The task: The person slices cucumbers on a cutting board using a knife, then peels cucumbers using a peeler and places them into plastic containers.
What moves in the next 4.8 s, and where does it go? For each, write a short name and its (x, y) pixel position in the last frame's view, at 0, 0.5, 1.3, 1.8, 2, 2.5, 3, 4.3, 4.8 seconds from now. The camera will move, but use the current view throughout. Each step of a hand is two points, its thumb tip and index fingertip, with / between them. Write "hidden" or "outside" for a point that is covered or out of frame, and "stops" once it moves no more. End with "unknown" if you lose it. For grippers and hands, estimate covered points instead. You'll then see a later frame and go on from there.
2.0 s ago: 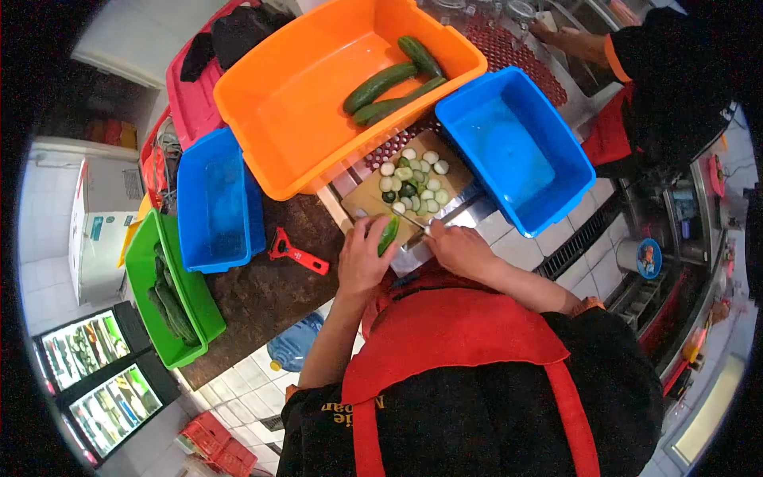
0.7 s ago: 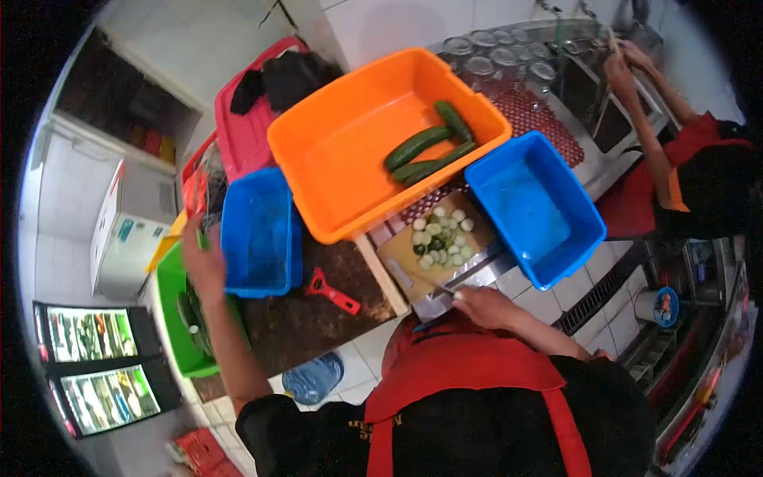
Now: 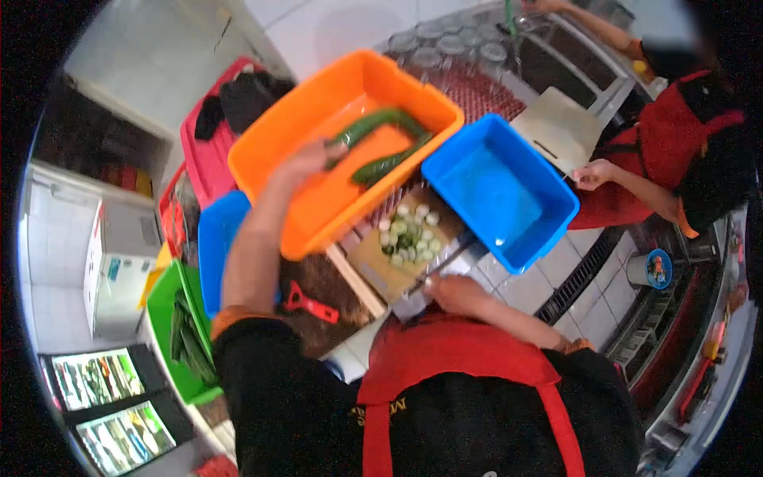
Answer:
white-handled knife: (420, 281) (416, 267) (409, 273) (402, 269) (422, 282) (434, 275) (412, 274) (449, 284) (431, 290)
green cucumber: (355, 131) (370, 289) (381, 281) (382, 282) (382, 281) (347, 297) (371, 285) (234, 329) (175, 320)
left hand: (346, 148)/(344, 153) (373, 317)/(361, 277) (387, 288)/(383, 263) (387, 288)/(384, 263) (387, 288)/(383, 263) (345, 325)/(323, 303) (382, 295)/(376, 270) (247, 314)/(221, 297) (180, 292)/(169, 286)
right hand: (433, 293)/(437, 285) (426, 285)/(435, 278) (422, 288)/(430, 279) (416, 283)/(419, 277) (435, 300)/(442, 291) (444, 295)/(455, 289) (425, 288)/(437, 282) (462, 302)/(468, 296) (444, 308)/(455, 299)

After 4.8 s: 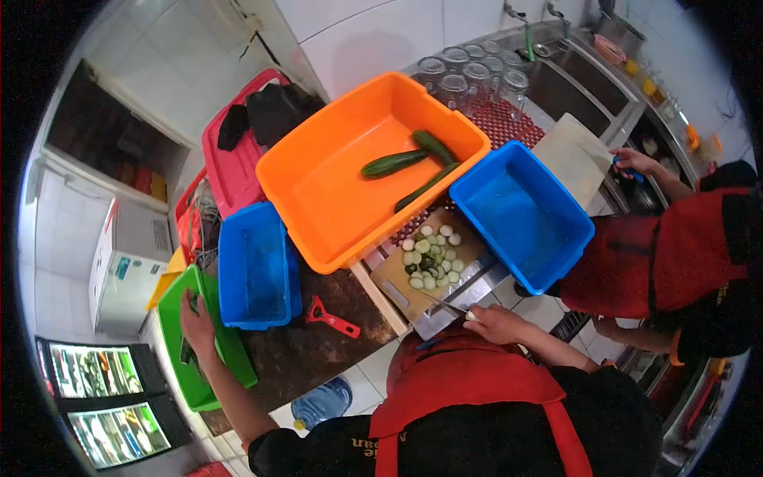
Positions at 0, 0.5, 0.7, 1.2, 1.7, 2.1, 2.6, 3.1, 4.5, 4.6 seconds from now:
white-handled knife: (453, 309) (458, 311) (461, 312) (438, 290) (438, 299) (444, 306) (440, 294) (437, 296) (449, 310) (449, 313)
green cucumber: (393, 162) (405, 159) (401, 135) (402, 301) (404, 305) (405, 305) (382, 321) (404, 306) (193, 323) (192, 322)
left hand: (198, 298)/(186, 290) (402, 170)/(408, 149) (404, 144)/(409, 123) (410, 314)/(400, 285) (409, 315)/(406, 288) (407, 314)/(405, 288) (387, 338)/(366, 326) (410, 318)/(404, 292) (195, 326)/(186, 318) (195, 315)/(188, 309)
right hand: (466, 326)/(476, 318) (469, 326)/(477, 319) (468, 324)/(474, 317) (452, 305)/(460, 297) (451, 316)/(462, 309) (457, 319)/(465, 314) (452, 308)/(463, 301) (448, 312)/(459, 305) (460, 326)/(469, 319) (461, 328)/(470, 320)

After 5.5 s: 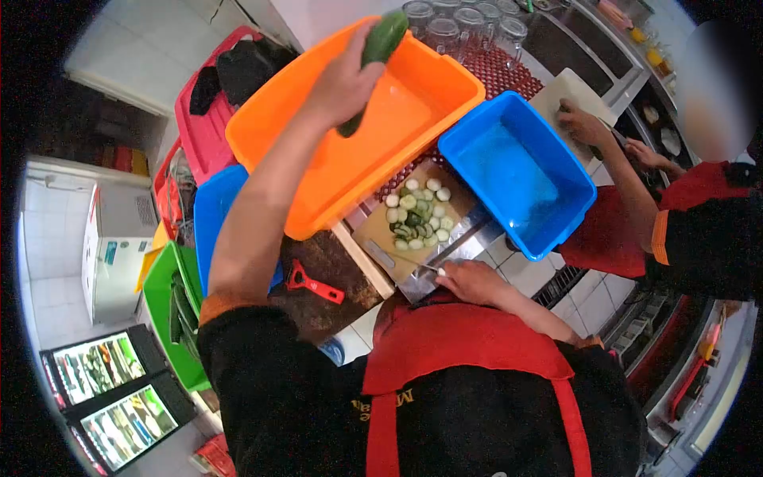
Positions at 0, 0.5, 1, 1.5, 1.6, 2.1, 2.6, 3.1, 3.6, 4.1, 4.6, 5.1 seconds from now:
white-handled knife: (428, 268) (417, 252) (432, 267) (450, 275) (451, 277) (446, 262) (421, 256) (411, 258) (451, 265) (450, 272) (463, 276) (362, 310)
long green cucumber: (371, 69) (392, 272) (395, 268) (385, 268) (357, 286) (363, 287) (381, 278) (381, 278) (195, 312) (192, 321) stops
left hand: (385, 67)/(372, 31) (396, 287)/(390, 257) (402, 278)/(397, 252) (396, 274)/(381, 247) (366, 290)/(334, 268) (385, 291)/(389, 269) (399, 276)/(393, 252) (400, 278)/(394, 253) (205, 306)/(186, 297) (197, 246)/(176, 229) (325, 217)/(310, 193) (203, 373)/(191, 384)
right hand: (439, 280)/(447, 273) (429, 267)/(440, 260) (443, 282)/(454, 272) (469, 288)/(479, 280) (471, 292)/(483, 285) (459, 283)/(468, 276) (433, 271)/(443, 266) (423, 275)/(434, 267) (475, 282)/(479, 278) (468, 291)/(478, 282) (477, 293)/(481, 280) (403, 305)/(386, 294)

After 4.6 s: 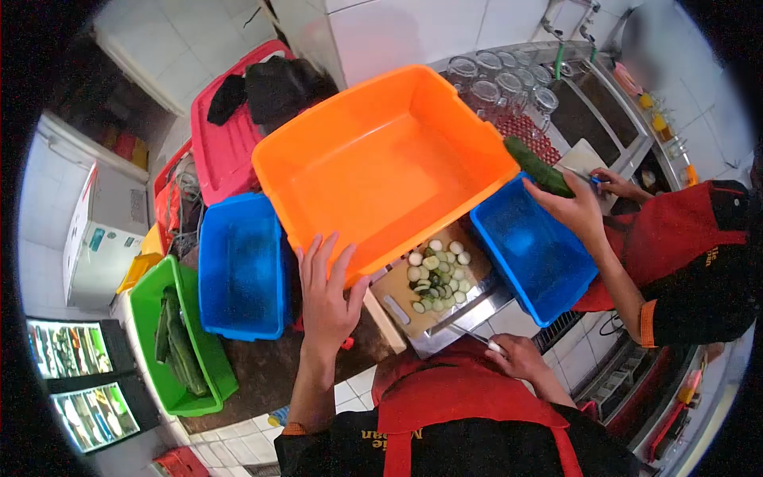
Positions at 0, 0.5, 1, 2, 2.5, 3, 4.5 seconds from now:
white-handled knife: (479, 339) (379, 364) (310, 373) (330, 378) (329, 371) (194, 386) hidden
left hand: (364, 276)/(352, 250) (198, 407)/(182, 415) (208, 359)/(189, 356) (382, 391)/(382, 380) (361, 370)/(364, 355) (192, 401)/(178, 388) (399, 342)/(402, 333)
right hand: (488, 354)/(492, 342) (417, 361)/(403, 351) (340, 372)/(331, 363) (530, 380)/(531, 381) (514, 401)/(512, 392) (475, 369)/(477, 373) (495, 357)/(496, 354)

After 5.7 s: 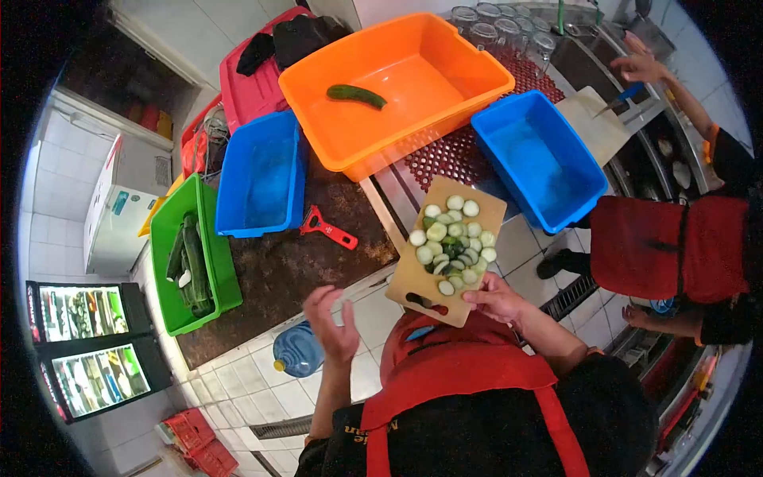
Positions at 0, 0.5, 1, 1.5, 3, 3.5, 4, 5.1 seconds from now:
red peeler: (328, 229) (328, 229) (346, 240) (440, 235) (391, 262) (436, 315) (339, 263) hidden
tan cutting board: (448, 250) (520, 184) (524, 187) (512, 163) (439, 233) (449, 206) stops
pile of cucumber end slices: (453, 243) (527, 163) (540, 157) stops
blue plastic tub: (261, 174) (261, 174) (261, 174) (261, 174) (261, 174) (261, 174) (261, 174) (266, 199)
left hand: (349, 305)/(343, 294) (323, 275)/(318, 264) (339, 244)/(347, 230) (440, 227)/(451, 215) (414, 261)/(413, 250) (439, 308)/(447, 291) (273, 273)/(263, 256) (312, 247)/(300, 232)
right hand: (464, 295)/(455, 280) (552, 207)/(529, 195) (564, 215)/(543, 204) (550, 194)/(537, 180) (475, 254)/(465, 260) (443, 273)/(432, 293) (347, 248)/(335, 253) (369, 114)/(377, 107)

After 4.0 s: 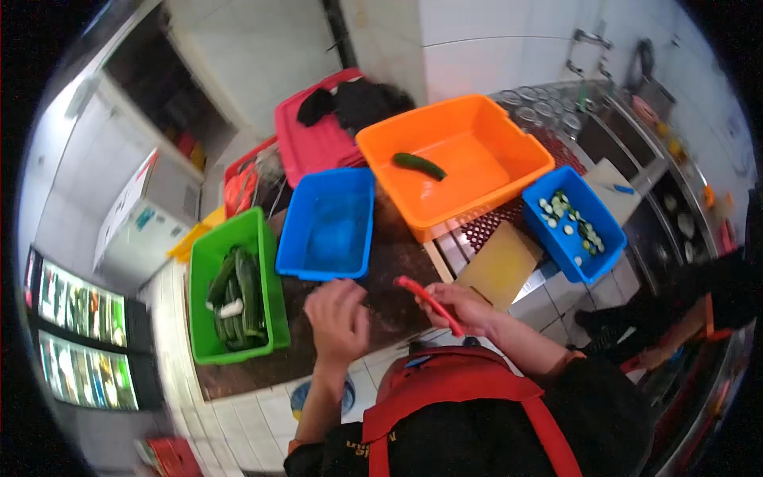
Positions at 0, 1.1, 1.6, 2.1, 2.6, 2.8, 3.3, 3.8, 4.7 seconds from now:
red peeler: (429, 303) hidden (500, 250) (617, 231) (628, 243) (631, 247) (655, 270) (589, 272) (531, 293)
tan cutting board: (498, 267) (498, 267) (498, 267) (498, 267) (508, 267) (513, 264) (555, 235) (577, 221) (577, 221)
pile of cucumber end slices: (570, 224) (570, 224) (570, 224) (570, 224) (566, 242) (569, 244) (602, 246) (530, 262) (523, 235)
wide blue plastic tub: (573, 223) (573, 223) (573, 223) (562, 232) (560, 254) (565, 255) (597, 256) (517, 274) (538, 255)
blue plastic tub: (327, 224) (338, 245) stops
curved cucumber: (420, 165) (420, 166) (441, 258) (454, 293) (482, 265) (493, 260) (526, 220) (473, 274) (506, 272)
left hand: (367, 307)/(364, 289) (402, 288)/(395, 273) (427, 220)/(422, 205) (472, 302)/(455, 276) (486, 274)/(481, 250) (491, 270)/(491, 245) (533, 229)/(524, 209) (453, 235)/(476, 230) (484, 232)/(510, 231)
right hand: (435, 291)/(422, 296) (434, 182)/(438, 176) (532, 260)/(522, 244) (612, 243)/(614, 234) (616, 253)/(618, 252) (619, 257)/(623, 257) (639, 273)/(641, 271) (577, 284)/(578, 280) (536, 294)/(552, 263)

